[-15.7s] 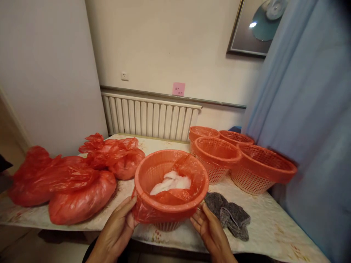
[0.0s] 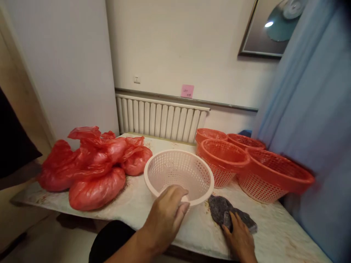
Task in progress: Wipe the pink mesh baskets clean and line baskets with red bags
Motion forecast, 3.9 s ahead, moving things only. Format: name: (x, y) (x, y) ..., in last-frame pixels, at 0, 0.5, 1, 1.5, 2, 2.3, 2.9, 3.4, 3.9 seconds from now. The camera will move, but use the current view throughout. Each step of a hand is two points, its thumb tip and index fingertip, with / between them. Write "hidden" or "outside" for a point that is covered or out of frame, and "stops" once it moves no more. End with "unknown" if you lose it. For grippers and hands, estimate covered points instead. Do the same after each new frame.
grey cleaning cloth: (229, 214) (228, 216) (210, 196) (200, 192) (198, 190) (191, 191) (198, 189) (194, 195) (196, 193)
left hand: (183, 202)/(189, 195) (192, 203)/(192, 207) (192, 204)/(192, 208) (190, 201)/(188, 208) (168, 195)/(169, 201) (173, 202)/(177, 205) (178, 200)/(175, 204) (176, 202)/(172, 204) (180, 197)/(176, 203)
right hand: (226, 225)/(231, 214) (237, 216)/(233, 214) (220, 209)/(220, 196) (203, 199)/(200, 195) (206, 189)/(202, 187) (191, 195)/(189, 196) (205, 189)/(201, 187) (191, 199)/(190, 199) (200, 196)/(199, 196)

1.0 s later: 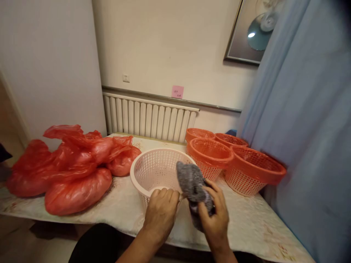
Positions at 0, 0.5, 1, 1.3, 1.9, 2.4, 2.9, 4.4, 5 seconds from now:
pale pink mesh basket: (164, 180) (164, 178) (163, 181) (163, 177) (163, 178) (167, 178) (168, 179) (172, 179) (172, 179)
grey cleaning cloth: (195, 190) (186, 187) (184, 186) (177, 187) (184, 185) (179, 190) (182, 189) (186, 189) (193, 184)
left hand: (176, 198)/(177, 203) (174, 196)/(173, 202) (154, 191)/(155, 197) (158, 197)/(162, 201) (163, 195)/(160, 200) (160, 197)/(157, 200) (165, 192)/(161, 199) (161, 190)/(160, 198) (166, 187)/(165, 194)
right hand: (202, 200)/(202, 188) (187, 192)/(184, 189) (191, 183)/(187, 182) (175, 190)/(173, 191) (190, 184)/(186, 182) (175, 193)/(174, 193) (185, 190)/(183, 190) (189, 188)/(187, 189) (199, 179)/(196, 178)

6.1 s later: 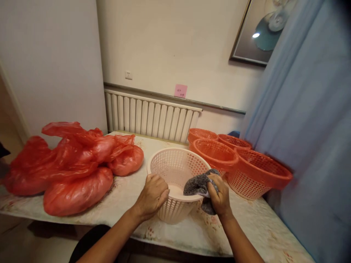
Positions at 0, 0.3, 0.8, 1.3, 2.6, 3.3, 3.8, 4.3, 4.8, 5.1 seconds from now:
pale pink mesh basket: (178, 183) (179, 182) (178, 182) (166, 183) (175, 192) (177, 191) (180, 191) (178, 197) stops
grey cleaning cloth: (201, 188) (197, 190) (196, 192) (228, 187) (190, 186) (194, 198) (176, 200) (180, 197) (184, 199) (205, 203)
left hand: (168, 188)/(167, 196) (174, 197)/(169, 200) (179, 204)/(171, 205) (154, 186)/(149, 195) (168, 208)/(170, 201) (166, 210)/(169, 204) (162, 213)/(166, 209) (164, 228)/(169, 218) (172, 210)/(173, 193) (168, 212)/(170, 197)
right hand: (208, 183)/(204, 181) (201, 188)/(198, 189) (200, 190)/(197, 192) (251, 178)/(242, 178) (181, 184)/(179, 173) (183, 211)/(184, 195) (166, 201)/(161, 186) (169, 181)/(166, 169) (177, 186)/(174, 174) (205, 183)/(204, 176)

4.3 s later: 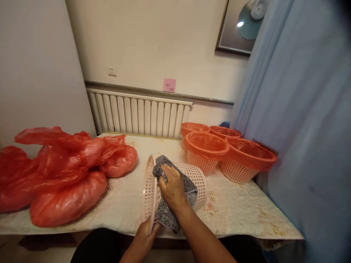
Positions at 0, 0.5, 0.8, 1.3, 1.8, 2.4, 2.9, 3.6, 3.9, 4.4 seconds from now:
grey cleaning cloth: (175, 191) (179, 192) (199, 193) (176, 198) (173, 190) (177, 195) (200, 196) (172, 201) (171, 196) (174, 195)
left hand: (162, 222)/(166, 212) (167, 204)/(168, 188) (164, 207)/(165, 192) (165, 206)/(168, 195) (165, 218)/(170, 212) (172, 202)/(170, 183) (168, 208)/(167, 186) (165, 211)/(170, 201) (167, 219)/(172, 214) (169, 209)/(169, 191)
right hand: (162, 176)/(159, 165) (172, 181)/(168, 169) (199, 175)/(197, 168) (171, 209)/(169, 193) (161, 174)/(157, 164) (167, 181)/(161, 167) (203, 176)/(201, 169) (166, 209)/(162, 191) (163, 180)/(158, 168) (164, 178)/(160, 166)

